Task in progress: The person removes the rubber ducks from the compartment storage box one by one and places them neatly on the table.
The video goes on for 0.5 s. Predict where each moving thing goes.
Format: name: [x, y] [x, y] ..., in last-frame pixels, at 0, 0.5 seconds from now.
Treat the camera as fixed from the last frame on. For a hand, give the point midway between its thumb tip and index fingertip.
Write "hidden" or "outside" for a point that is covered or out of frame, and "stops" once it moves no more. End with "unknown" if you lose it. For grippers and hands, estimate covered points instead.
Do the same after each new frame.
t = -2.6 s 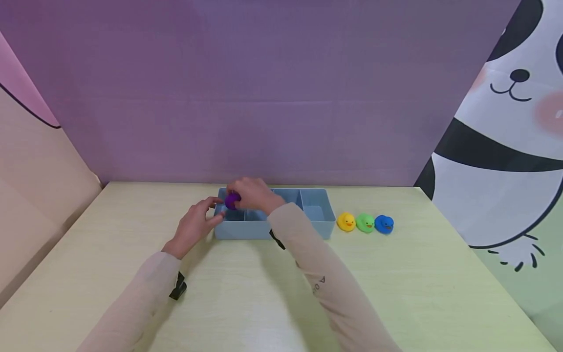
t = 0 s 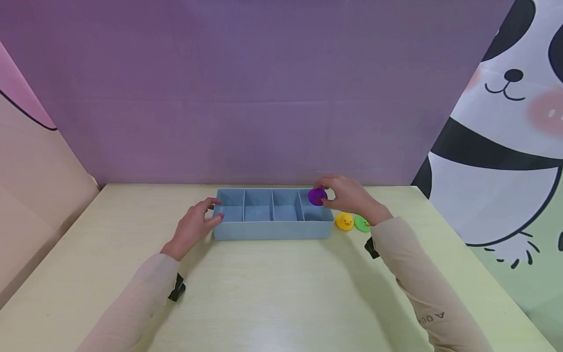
purple rubber duck: [318, 197] [343, 196]
right hand: [327, 197] [353, 197]

